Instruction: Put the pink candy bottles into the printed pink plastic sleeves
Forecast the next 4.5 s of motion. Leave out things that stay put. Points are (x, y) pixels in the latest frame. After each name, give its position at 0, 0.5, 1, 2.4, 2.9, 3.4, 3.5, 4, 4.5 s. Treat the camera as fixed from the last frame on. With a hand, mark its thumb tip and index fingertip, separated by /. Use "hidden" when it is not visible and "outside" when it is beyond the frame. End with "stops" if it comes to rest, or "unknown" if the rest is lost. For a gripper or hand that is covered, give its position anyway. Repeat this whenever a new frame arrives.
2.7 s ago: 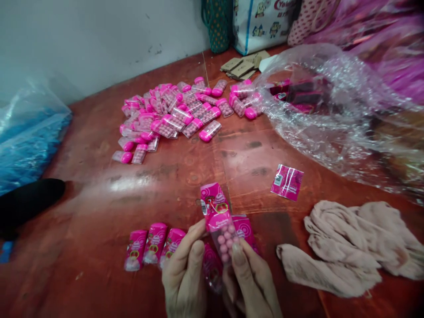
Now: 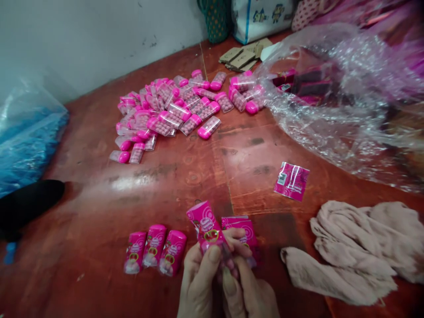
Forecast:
pink candy bottle: (220, 248) (223, 256) (217, 288) (189, 294) (154, 303) (135, 280) (132, 284) stops
printed pink plastic sleeve: (205, 225) (210, 236) (202, 264) (186, 292) (153, 302) (135, 280) (132, 284) stops
sleeved pink candy bottle: (213, 269) (213, 269) (213, 269) (213, 269) (213, 269) (213, 269) (213, 269) (211, 269) (202, 263)
beige cloth: (358, 249) (358, 249) (358, 249) (358, 249) (358, 249) (382, 248) (386, 251) (413, 277) (397, 269)
left hand: (218, 241)/(233, 251) (210, 255)/(229, 241) (192, 310)/(217, 290) outside/(194, 307) unknown

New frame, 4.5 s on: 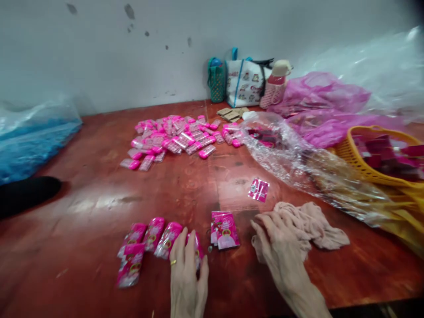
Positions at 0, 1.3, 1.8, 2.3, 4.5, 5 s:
right hand: (261, 223)/(255, 225) (196, 148)/(201, 138) (193, 169)/(191, 160) (225, 126)/(229, 122) unknown

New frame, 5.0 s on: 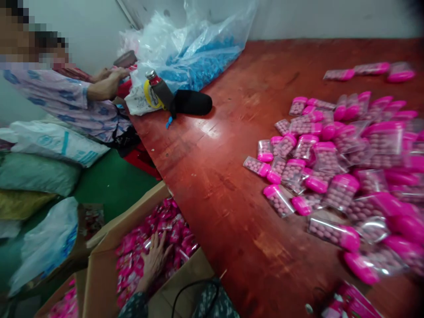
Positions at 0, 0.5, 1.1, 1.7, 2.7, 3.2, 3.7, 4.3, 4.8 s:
pile of pink candy bottles: hidden (317, 179) (311, 163) (296, 177) (321, 173) stops
stack of printed pink sleeves: (351, 303) hidden hidden hidden outside (338, 315) (334, 316) (322, 317) (322, 317)
left hand: (170, 245)/(167, 234) (221, 136)/(224, 130) (373, 67)/(376, 53) (396, 116)/(408, 102) outside outside outside/(363, 306) outside outside

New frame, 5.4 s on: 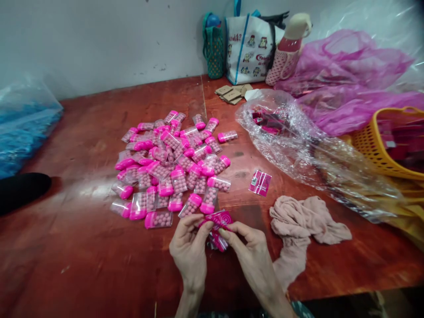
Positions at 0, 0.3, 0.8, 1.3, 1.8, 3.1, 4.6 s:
printed pink plastic sleeve: (217, 222) (220, 222) (214, 224) (211, 221) (206, 221) (179, 210) (188, 200)
pink candy bottle: (219, 184) (219, 184) (219, 184) (219, 184) (219, 184) (216, 211) (213, 217)
left hand: (209, 221)/(202, 218) (216, 228)/(210, 217) (201, 222)/(200, 227) (203, 227)/(198, 217) (196, 224)/(190, 221) (176, 208)/(177, 197) (197, 208)/(196, 199)
right hand: (222, 229)/(220, 239) (227, 230)/(220, 238) (217, 234)/(219, 232) (223, 225)/(217, 234) (217, 224)/(208, 228) (212, 214)/(221, 212) (209, 222)/(209, 213)

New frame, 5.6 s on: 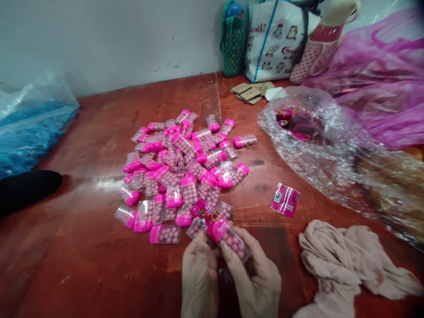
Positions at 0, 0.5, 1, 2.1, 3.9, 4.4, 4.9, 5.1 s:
stack of printed pink sleeves: (231, 274) (231, 274) (231, 274) (231, 274) (231, 274) (238, 258) (268, 245) (240, 267)
printed pink plastic sleeve: (205, 216) (207, 224) (212, 224) (212, 229) hidden hidden hidden hidden
pink candy bottle: (229, 238) (225, 239) (225, 237) (220, 240) hidden hidden hidden hidden
printed pink plastic sleeve: hidden hidden hidden hidden hidden (234, 248) (245, 258) (248, 249)
left hand: (214, 234)/(219, 232) (208, 232)/(220, 224) (219, 239)/(225, 233) (224, 238)/(231, 233) (204, 297)/(204, 274) (237, 264)/(231, 256) (243, 266)/(235, 249) (255, 253)/(253, 244)
right hand: (227, 251)/(231, 230) (233, 248)/(222, 240) (234, 246)/(224, 239) (222, 262)/(218, 243) (323, 260)/(320, 248) (257, 254)/(248, 259) (283, 249)/(283, 273) (270, 253)/(262, 271)

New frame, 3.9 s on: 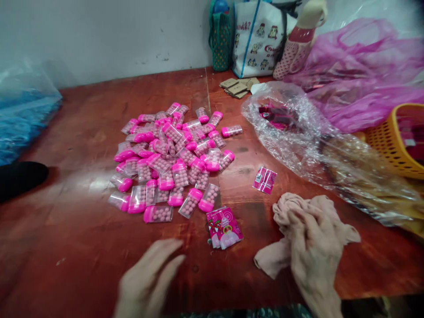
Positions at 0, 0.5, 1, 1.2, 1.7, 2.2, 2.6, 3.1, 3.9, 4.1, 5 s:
stack of printed pink sleeves: (224, 228) (223, 229) (249, 217) (224, 234) stops
pink sleeve with barcode: (265, 179) (265, 179) (265, 179) (265, 179) (243, 196) stops
printed pink plastic sleeve: hidden (220, 220) (227, 222) (230, 214) (214, 207) (222, 211) (220, 210) (209, 211) (210, 208) (208, 205) (200, 211)
left hand: (193, 254)/(193, 238) (221, 231)/(217, 226) (225, 228)/(219, 216) (234, 216)/(233, 210) (221, 205)/(217, 203) (226, 208)/(222, 210) (214, 208)/(208, 206) (204, 204)/(195, 201) (194, 207)/(194, 204) (208, 213)/(204, 208) (192, 203)/(194, 206)
right hand: (287, 218)/(287, 213) (238, 222)/(231, 229) (258, 213)/(257, 232) (246, 216)/(240, 232) (250, 219)/(245, 203) (232, 218)/(230, 233) (220, 217)/(228, 222) (219, 207)/(214, 215) (211, 207)/(215, 210) (215, 205)/(215, 209) (208, 199)/(207, 210)

